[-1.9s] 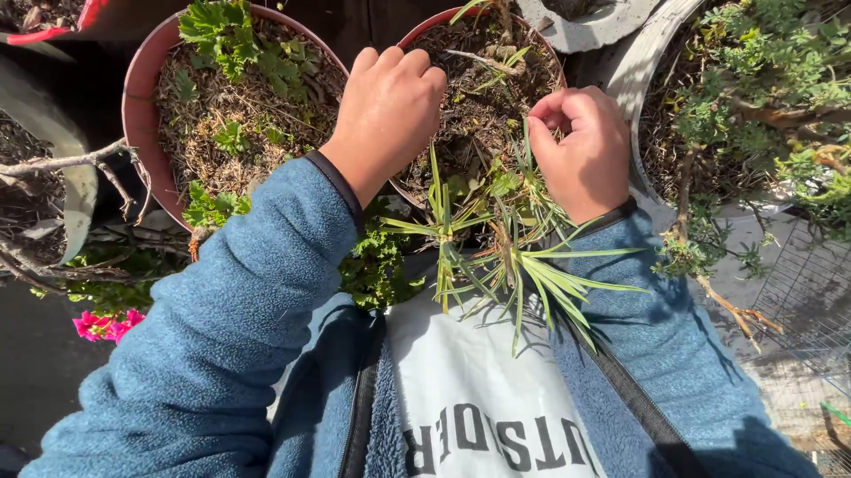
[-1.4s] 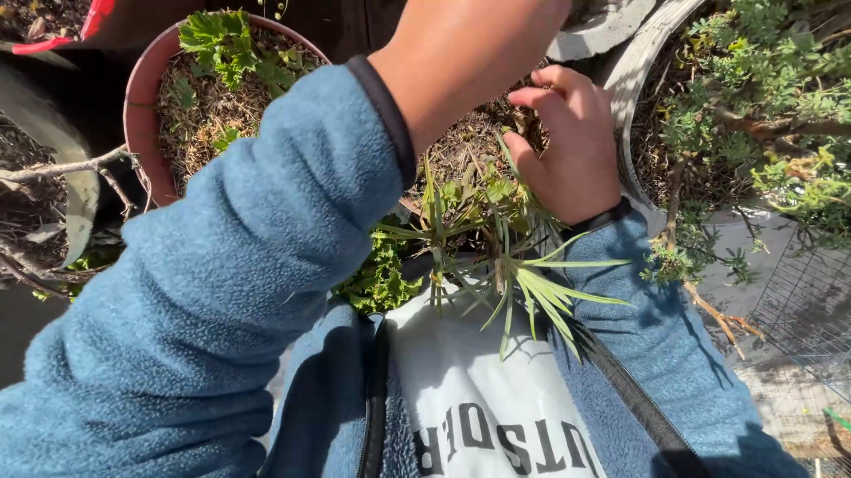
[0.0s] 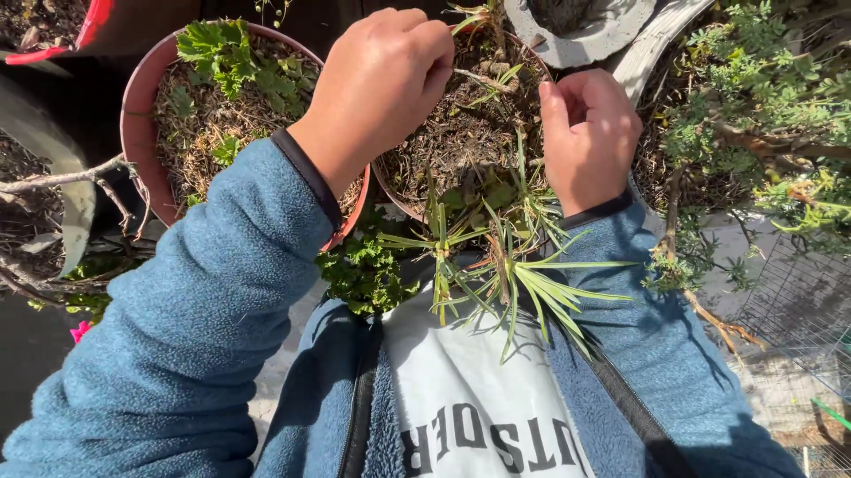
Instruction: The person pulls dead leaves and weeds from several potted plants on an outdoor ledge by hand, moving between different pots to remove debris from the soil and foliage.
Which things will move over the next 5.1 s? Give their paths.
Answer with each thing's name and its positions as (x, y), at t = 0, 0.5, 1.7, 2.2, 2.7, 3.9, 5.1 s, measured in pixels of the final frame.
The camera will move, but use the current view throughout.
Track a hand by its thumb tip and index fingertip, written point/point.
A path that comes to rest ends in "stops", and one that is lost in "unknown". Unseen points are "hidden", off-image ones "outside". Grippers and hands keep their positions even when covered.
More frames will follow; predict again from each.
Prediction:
right hand: (546, 89)/(558, 95) (556, 117)/(570, 99) (546, 146)/(552, 140) (550, 133)/(557, 125) (548, 147)/(561, 126) (537, 137)/(549, 134) (548, 99)/(570, 65)

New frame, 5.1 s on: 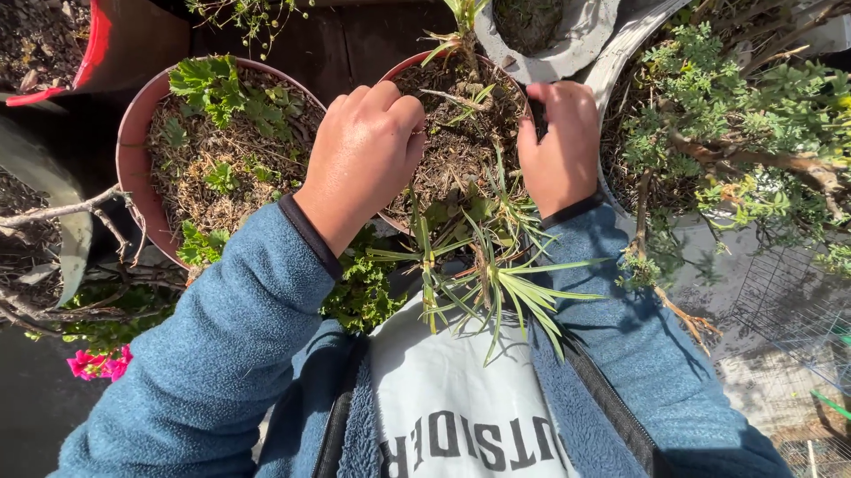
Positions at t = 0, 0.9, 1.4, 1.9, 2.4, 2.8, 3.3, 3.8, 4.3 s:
left hand: (417, 137)/(408, 131) (403, 144)/(392, 139) (373, 178)/(360, 179) (356, 244)/(342, 240) (385, 297)/(375, 290) (409, 333)/(401, 322) (416, 346)/(413, 330) (490, 296)/(487, 276) (471, 251)/(490, 246)
right hand: (524, 117)/(541, 85) (562, 52)/(565, 19) (541, 155)/(547, 143) (541, 208)/(542, 203) (564, 216)/(571, 224) (579, 244)/(568, 246) (535, 289)/(534, 281) (528, 221)/(537, 204) (518, 203)/(526, 190)

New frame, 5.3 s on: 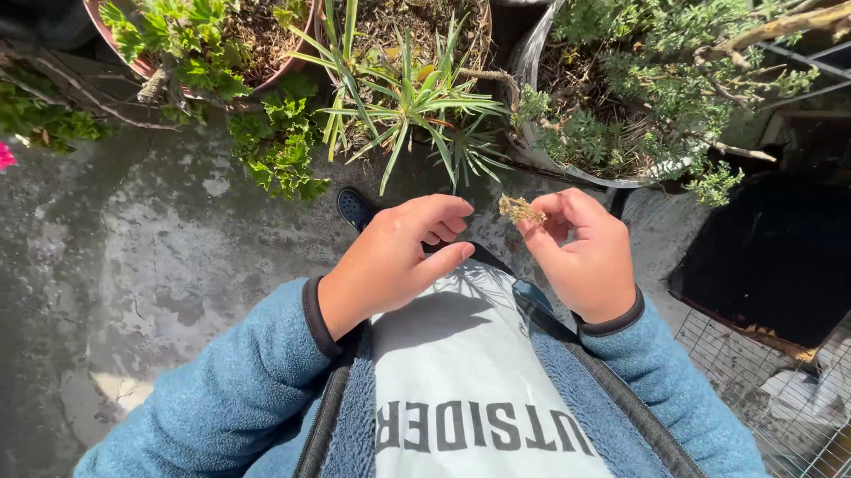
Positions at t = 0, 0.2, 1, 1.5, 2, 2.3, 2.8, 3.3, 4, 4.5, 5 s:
left hand: (466, 245)/(463, 211) (508, 233)/(501, 194) outside outside (377, 190)/(375, 172) (419, 231)/(419, 217) (425, 170)/(424, 153) (400, 149)/(411, 139) (411, 140)/(394, 121) (409, 139)/(401, 125) (406, 137)/(393, 120)
right hand: (523, 225)/(528, 214) (536, 224)/(542, 203) (596, 218)/(581, 211) (529, 216)/(521, 211) (493, 197)/(489, 181) (475, 173)/(474, 166) (464, 147)/(463, 140) (435, 125)/(435, 110) (428, 132)/(424, 126) (432, 141)/(441, 143) (451, 127)/(458, 126)

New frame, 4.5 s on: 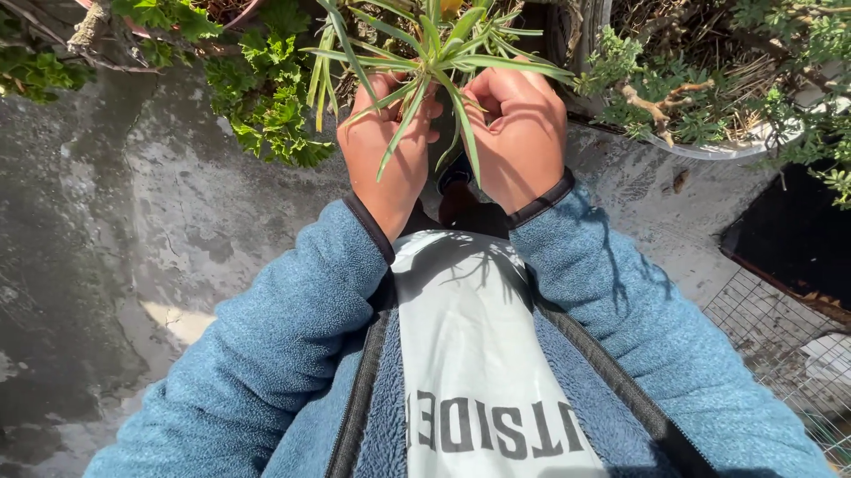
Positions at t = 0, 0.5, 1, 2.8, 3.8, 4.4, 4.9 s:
left hand: (429, 94)/(418, 74) (424, 91)/(408, 67) (424, 80)/(401, 49) (100, 50)/(103, 32) (309, 110)/(318, 96) (289, 40)/(290, 37) (297, 80)/(312, 67)
right hand: (459, 97)/(470, 100) (485, 82)/(494, 79) (456, 52)/(458, 24) outside (444, 195)/(440, 166) (554, 124)/(546, 109) (521, 91)/(525, 38)

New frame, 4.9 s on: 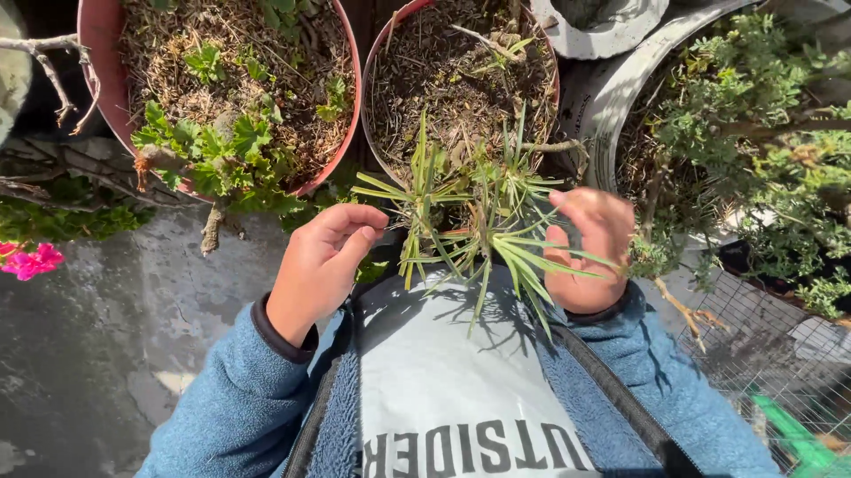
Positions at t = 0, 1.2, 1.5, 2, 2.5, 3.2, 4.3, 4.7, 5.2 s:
small green broad-leaved weed sprig: hidden (485, 170) (485, 170) (479, 147) (476, 133) (500, 137) (486, 158) (497, 162) (597, 113)
left hand: (367, 228)/(376, 214) (404, 138)/(431, 144) (407, 141)/(427, 135) (405, 161)/(405, 143) (429, 166)/(422, 130) (444, 151)/(444, 108) (425, 156)/(428, 117) (421, 160)/(420, 121) (414, 160)/(412, 118)
right hand: (554, 225)/(556, 192) (497, 183)/(491, 142) (501, 150)/(511, 136) (496, 173)/(495, 144) (490, 154)/(501, 140) (484, 148)/(492, 132) (500, 178)/(471, 139) (513, 180)/(493, 139) (552, 100)/(564, 99)

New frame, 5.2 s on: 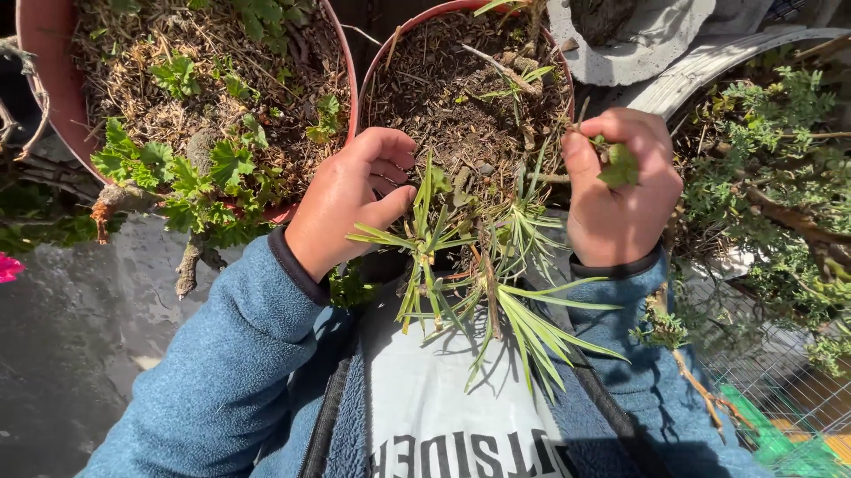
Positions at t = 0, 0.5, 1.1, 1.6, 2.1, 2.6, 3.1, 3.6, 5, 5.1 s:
small green broad-leaved weed sprig: (437, 179) (440, 170) (441, 163) (348, 139) hidden hidden hidden hidden hidden hidden
left hand: (412, 191)/(412, 145) (443, 187)/(444, 170) (443, 185)/(437, 174) (370, 150)/(372, 141) outside/(652, 7) (440, 165)/(444, 143) (481, 159)/(474, 132) (481, 150)/(476, 142) (412, 66)/(403, 67) (404, 64)/(394, 62)
right hand: (566, 139)/(579, 140) (599, 123)/(701, 72) (539, 192)/(550, 171) (521, 179)/(534, 157) (560, 167)/(570, 153) (497, 179)/(533, 125) (512, 159)/(520, 140) (506, 152)/(514, 144) (489, 157)/(498, 148) (481, 159)/(491, 146)

